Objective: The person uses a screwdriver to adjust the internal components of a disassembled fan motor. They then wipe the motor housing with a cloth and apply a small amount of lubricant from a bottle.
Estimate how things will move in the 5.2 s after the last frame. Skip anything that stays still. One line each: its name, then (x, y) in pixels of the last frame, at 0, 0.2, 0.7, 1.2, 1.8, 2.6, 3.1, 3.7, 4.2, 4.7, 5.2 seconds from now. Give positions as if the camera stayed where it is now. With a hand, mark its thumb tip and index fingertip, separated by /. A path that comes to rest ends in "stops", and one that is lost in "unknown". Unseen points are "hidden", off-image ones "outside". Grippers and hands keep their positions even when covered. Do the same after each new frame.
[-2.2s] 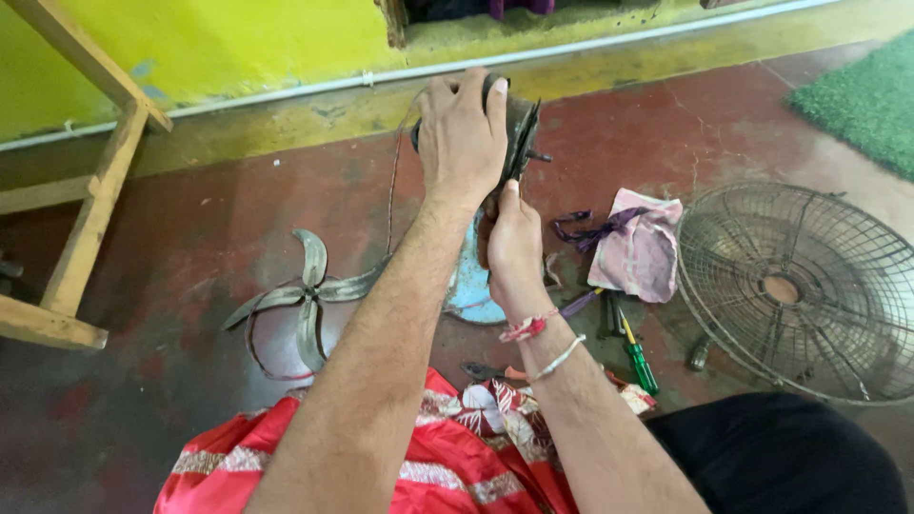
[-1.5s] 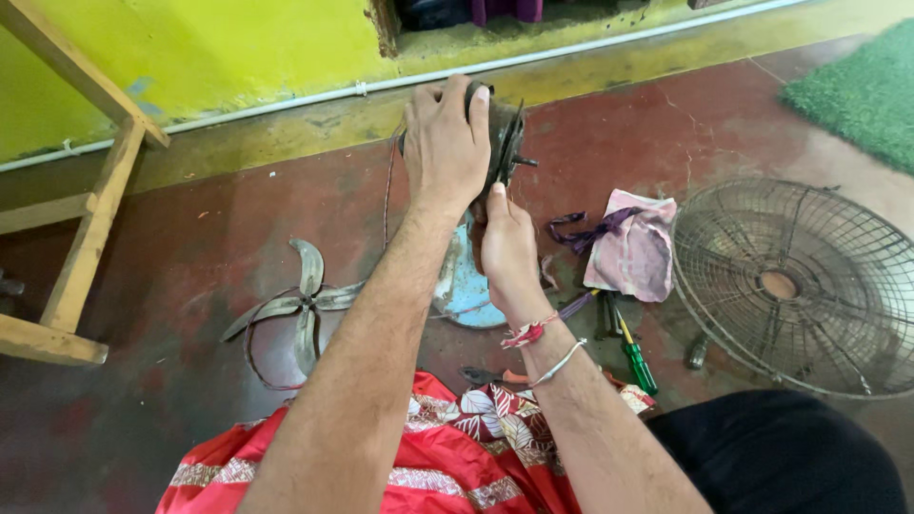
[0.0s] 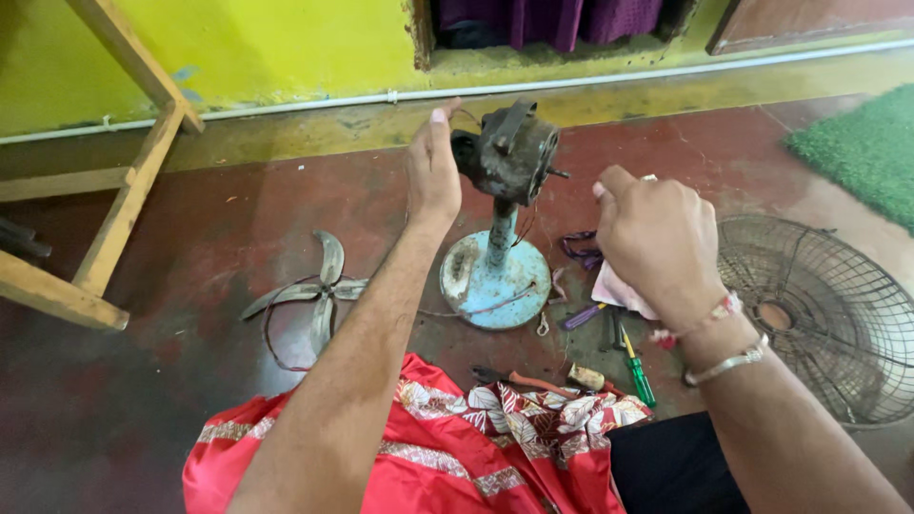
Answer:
metal file with teal handle: hidden hidden hidden hidden hidden hidden hidden hidden (638, 176) (617, 342) (601, 342)
pink cloth: (617, 288) (617, 288) (617, 288) (617, 288) (617, 288) (617, 288) (617, 288) (617, 288) (617, 288) (617, 288) (677, 188)
left hand: (435, 118)/(456, 108) (445, 110)/(462, 102) (489, 119)/(484, 110) (513, 105)/(506, 96) (500, 108)/(501, 116) (511, 124)/(462, 91) (508, 122)/(457, 94) (508, 121)/(457, 92) (496, 117)/(483, 85) (471, 249)/(462, 254) (565, 289)/(558, 296)
right hand: (597, 204)/(592, 210) (584, 218)/(591, 225) (620, 190)/(627, 209) (590, 215)/(566, 188) (598, 215)/(567, 192) (603, 174)/(570, 158) (567, 176)/(542, 152) (596, 166)/(571, 143) (664, 207)/(655, 187) (598, 307)/(601, 319) (646, 296)/(642, 292)

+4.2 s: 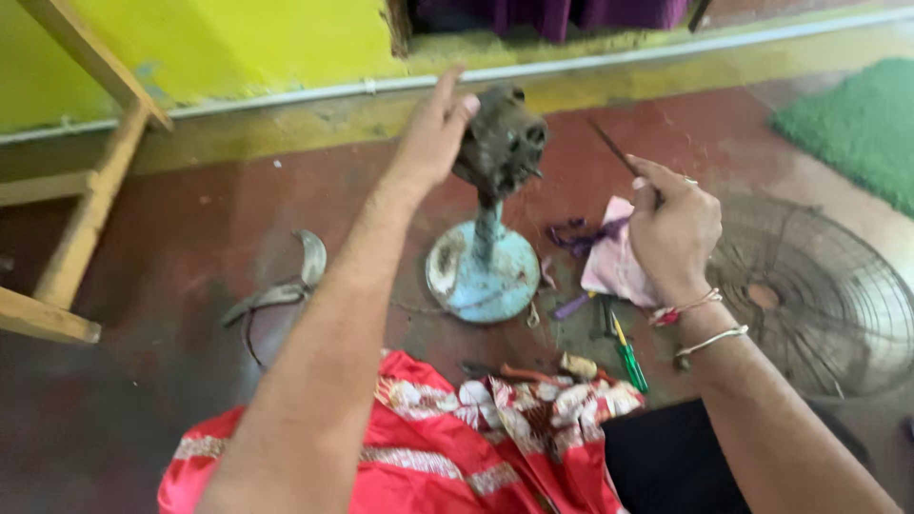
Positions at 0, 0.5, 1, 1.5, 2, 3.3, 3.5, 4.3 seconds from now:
fan motor on blue stand: (498, 151) (486, 141) (486, 141) (486, 141) (486, 141) (484, 136) (489, 148) (480, 160)
metal file with teal handle: (620, 154) (602, 324) (588, 324) stops
pink cloth: (617, 260) (617, 260) (645, 200) (674, 168) (651, 199) (512, 175) (498, 171) (493, 167)
purple fabric strip: (583, 234) (583, 234) (583, 234) (586, 217) hidden (613, 227) stops
left hand: (469, 96)/(454, 61) (450, 237)/(441, 242) (548, 274)/(542, 281) (598, 233)/(582, 223) (632, 157)/(621, 140) (458, 96)/(464, 91) (462, 103)/(462, 96) (460, 117)/(463, 113)
right hand: (646, 186)/(637, 165) (582, 289)/(586, 301) (629, 276)/(626, 272) (726, 117)/(708, 128) (636, 152)/(606, 130) (520, 106)/(547, 101) (489, 133)/(539, 126) (485, 84)/(492, 67)

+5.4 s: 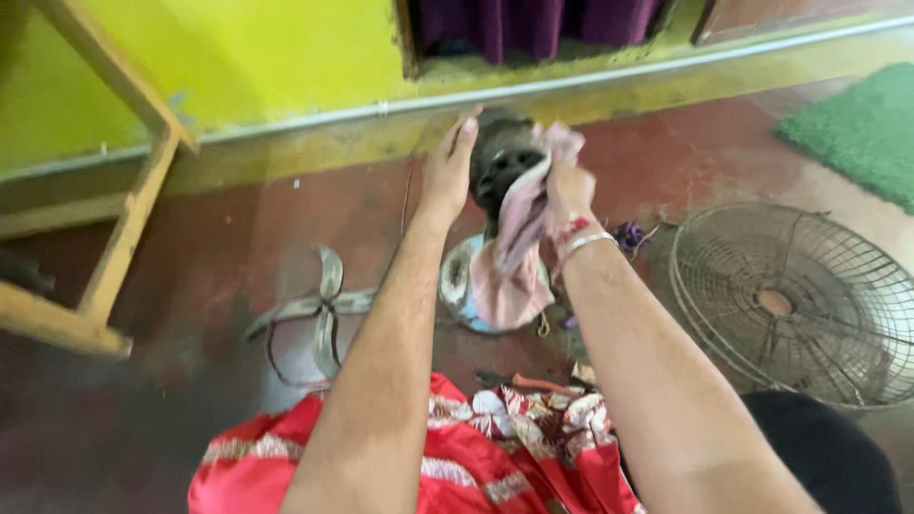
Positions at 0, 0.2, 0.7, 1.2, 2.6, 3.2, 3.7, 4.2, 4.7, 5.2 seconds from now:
fan motor on blue stand: (503, 164) (498, 161) (479, 177) (506, 156) (522, 153) (509, 148) (511, 182) (499, 182) (499, 177) (492, 178)
pink cloth: (523, 221) (537, 203) (533, 175) (542, 189) (538, 254) (499, 254) (462, 123) (471, 132) (472, 125) (466, 131)
left hand: (471, 122)/(477, 109) (468, 123)/(470, 112) (476, 118)/(488, 112) (484, 124)/(484, 108) (495, 116)/(488, 101) (457, 229)/(458, 195) (494, 146)/(450, 127) (462, 133)/(452, 137) (465, 127)/(454, 126) (457, 134)/(451, 139)
right hand: (552, 135)/(540, 151) (561, 119)/(558, 130) (483, 194)/(476, 176) (584, 210)/(572, 188) (472, 219)/(467, 208) (490, 226)/(460, 242) (533, 142)/(534, 145) (521, 151)/(532, 166) (523, 140)/(535, 129) (523, 108)/(515, 103)

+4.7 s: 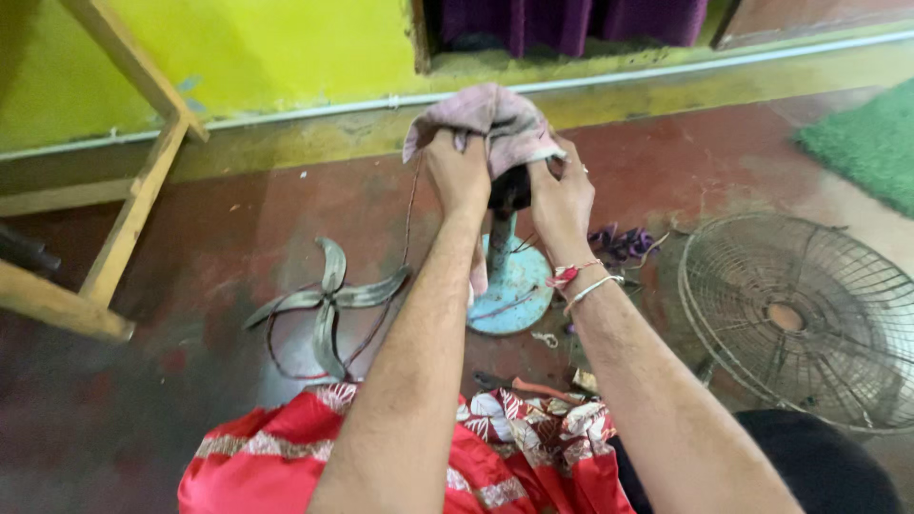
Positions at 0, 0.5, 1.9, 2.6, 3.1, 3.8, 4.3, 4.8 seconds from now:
fan motor on blue stand: (508, 183) (500, 182) (508, 161) (502, 157) (518, 157) (507, 152) (517, 163) (501, 150)
pink cloth: (483, 128) (476, 134) (424, 194) (448, 143) (477, 147) (467, 154) (476, 143) (458, 208)
left hand: (476, 129)/(465, 128) (467, 137)/(460, 141) (420, 183)/(427, 176) (460, 149)/(475, 142) (471, 165)/(466, 153) (463, 163)/(463, 159) (505, 147)/(456, 118) (474, 176)/(489, 181)
right hand: (535, 146)/(548, 135) (536, 113)/(528, 108) (558, 109)/(538, 109) (550, 105)/(534, 112) (547, 109)/(525, 109) (543, 111)/(524, 109) (553, 108)/(530, 102) (548, 117)/(530, 109)

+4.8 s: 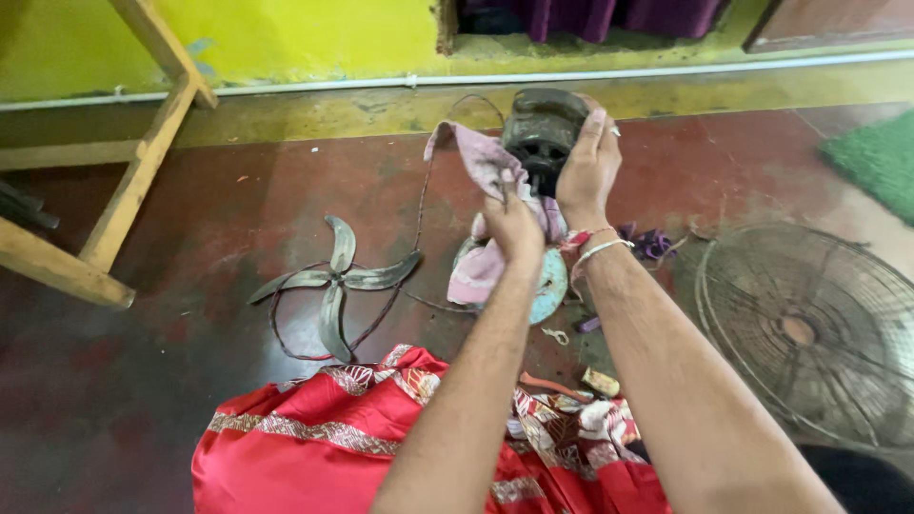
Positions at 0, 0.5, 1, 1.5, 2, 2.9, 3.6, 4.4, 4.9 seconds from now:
fan motor on blue stand: (543, 143) (536, 141) (530, 152) (545, 154) (558, 156) (563, 151) (559, 139) (563, 147) (564, 147)
pink cloth: (488, 200) (492, 249) (505, 266) (589, 240) (599, 206) (569, 210) (558, 209) (578, 208) (556, 211)
left hand: (510, 168)/(524, 174) (538, 178)/(527, 192) (501, 201)/(504, 216) (503, 143)/(491, 143) (571, 133)/(534, 94) (579, 130)/(529, 93) (570, 126)/(528, 95) stops
right hand: (602, 112)/(580, 101) (598, 109)/(575, 105) (588, 129)/(583, 111) (658, 217)/(650, 202) (615, 191)/(597, 184) (590, 208)/(576, 204) (557, 181)/(552, 169) (537, 198)/(548, 182) (552, 184)/(553, 174)

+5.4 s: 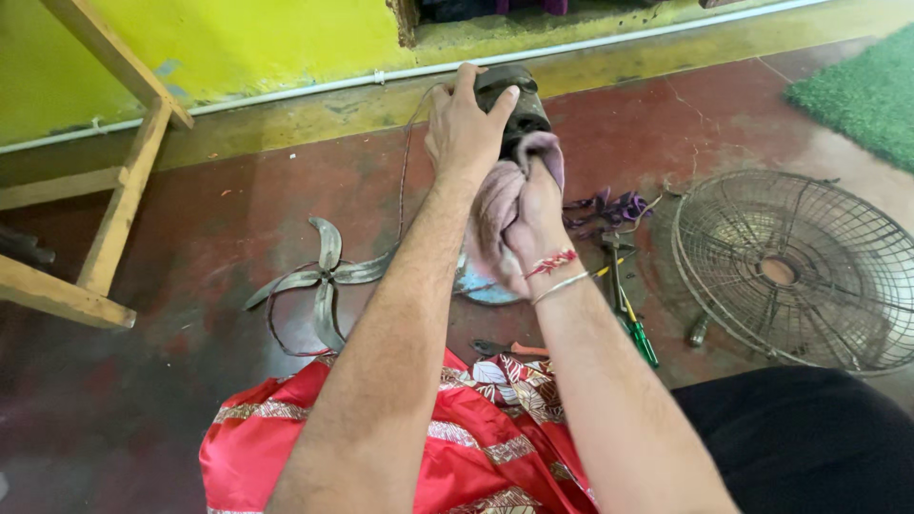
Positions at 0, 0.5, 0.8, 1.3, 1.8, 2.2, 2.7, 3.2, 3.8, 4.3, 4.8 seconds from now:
fan motor on blue stand: (518, 120) (514, 117) (512, 109) (511, 128) (515, 123) (509, 128) (522, 111) (521, 125) (527, 127) (520, 120) (506, 137)
pink cloth: (508, 200) (526, 176) (517, 189) (498, 243) (503, 217) (600, 121) (560, 181) (543, 212) (512, 198) (506, 216) (578, 90)
left hand: (513, 93)/(478, 71) (514, 94)/(477, 72) (510, 97)/(473, 75) (510, 94)/(474, 73) (514, 98)/(476, 75) (513, 99)/(480, 76) (515, 96)/(482, 74) (517, 97)/(483, 76) (519, 97)/(483, 80) (520, 90)/(487, 74) (493, 83)/(484, 82)
right hand: (511, 151)/(502, 149) (514, 174)/(519, 167) (510, 155)/(502, 162) (536, 192)/(535, 188) (524, 172)/(516, 167) (548, 141)/(557, 127) (526, 193)/(531, 182) (506, 211)/(508, 205) (515, 209)/(533, 183) (510, 225)/(505, 189) (569, 126)/(568, 97)

